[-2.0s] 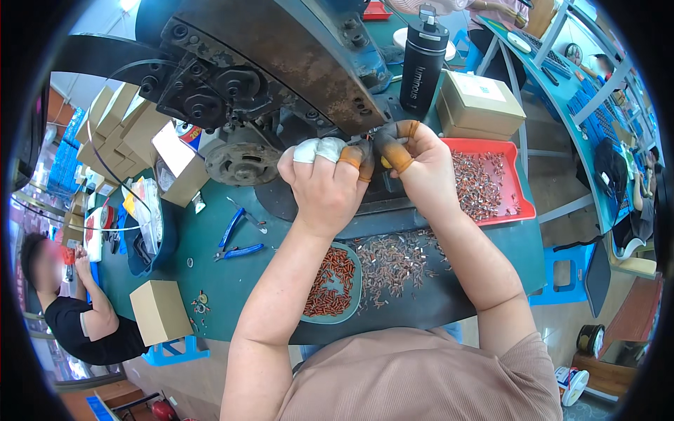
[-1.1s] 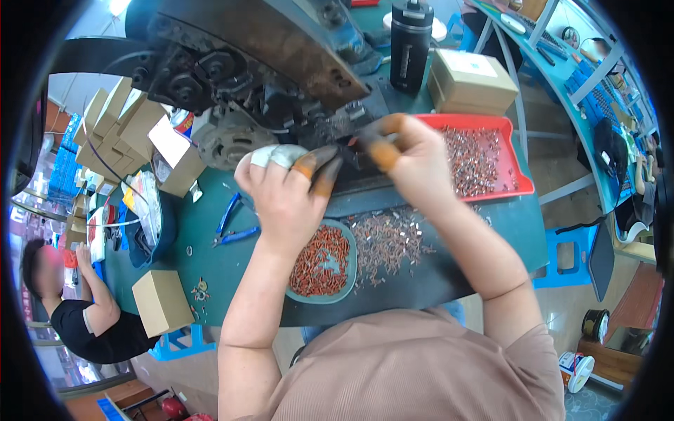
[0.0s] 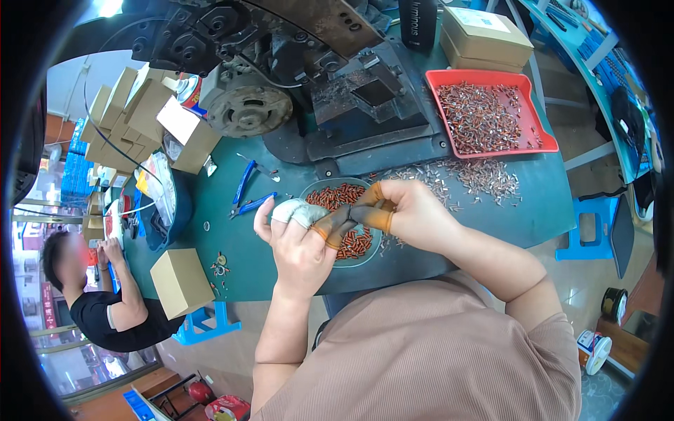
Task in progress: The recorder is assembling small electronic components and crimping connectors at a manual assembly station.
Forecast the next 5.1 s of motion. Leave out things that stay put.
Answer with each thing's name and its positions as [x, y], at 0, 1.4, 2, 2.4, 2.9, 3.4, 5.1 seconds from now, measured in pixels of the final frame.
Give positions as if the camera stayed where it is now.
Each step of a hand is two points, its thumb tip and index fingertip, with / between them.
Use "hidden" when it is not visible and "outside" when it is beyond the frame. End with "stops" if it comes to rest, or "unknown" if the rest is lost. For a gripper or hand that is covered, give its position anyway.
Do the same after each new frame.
small red cylindrical component: hidden [381, 234] [406, 223] [397, 209] [388, 208] [359, 114] [372, 67]
small metal connector: hidden hidden [411, 220] [404, 212] [395, 211] [398, 97] [376, 63]
left hand: [340, 225]/[334, 217] [379, 244]/[369, 232] [406, 233]/[397, 218] [397, 219]/[388, 207] [384, 212]/[373, 203] [350, 128]/[347, 121] [366, 94]/[356, 83]
right hand: [358, 217]/[359, 211] [442, 241]/[442, 227] [416, 225]/[418, 219] [410, 220]/[408, 213] [398, 223]/[400, 221] [410, 107]/[412, 105] [381, 69]/[384, 69]

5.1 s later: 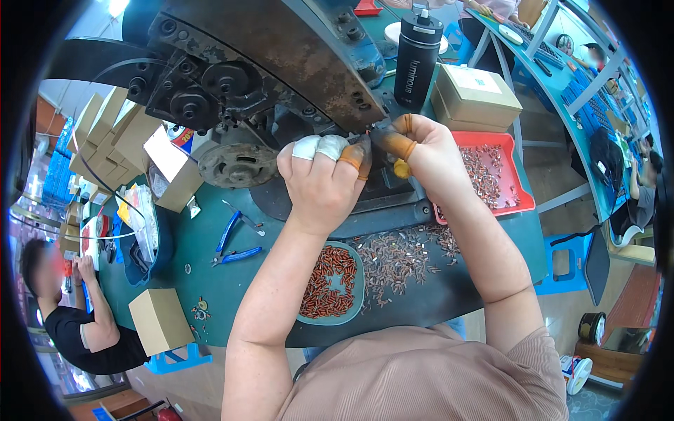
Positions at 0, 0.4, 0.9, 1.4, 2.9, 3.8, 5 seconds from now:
small red cylindrical component: [369, 134] [392, 169] hidden hidden hidden hidden hidden
small metal connector: [373, 129] [395, 166] hidden hidden hidden hidden hidden
small red cylindrical component: hidden hidden hidden hidden [351, 322] [365, 171] [368, 134]
left hand: [359, 160]/[352, 151] [345, 211]/[343, 195] [316, 269]/[311, 262] [307, 271]/[304, 263] [351, 331]/[342, 317] [357, 182]/[351, 176] [357, 157]/[355, 158]
right hand: [377, 137]/[379, 135] [399, 173]/[407, 169] [461, 203]/[467, 198] [372, 262]/[366, 255] [447, 270]/[445, 259] [389, 153]/[404, 144] [386, 148]/[399, 135]

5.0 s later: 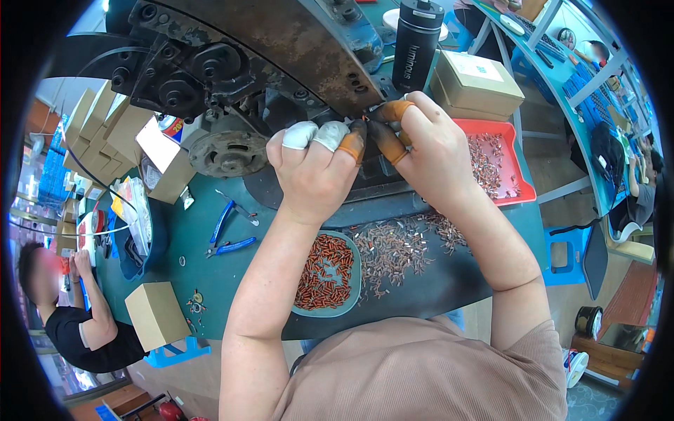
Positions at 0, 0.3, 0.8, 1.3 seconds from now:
left hand: [353, 144]/[350, 144] [353, 142]/[350, 141] [333, 265]/[316, 245] [318, 264]/[319, 253]
right hand: [383, 134]/[397, 120] [372, 131]/[380, 117] [461, 184]/[462, 174] [362, 264]/[357, 251]

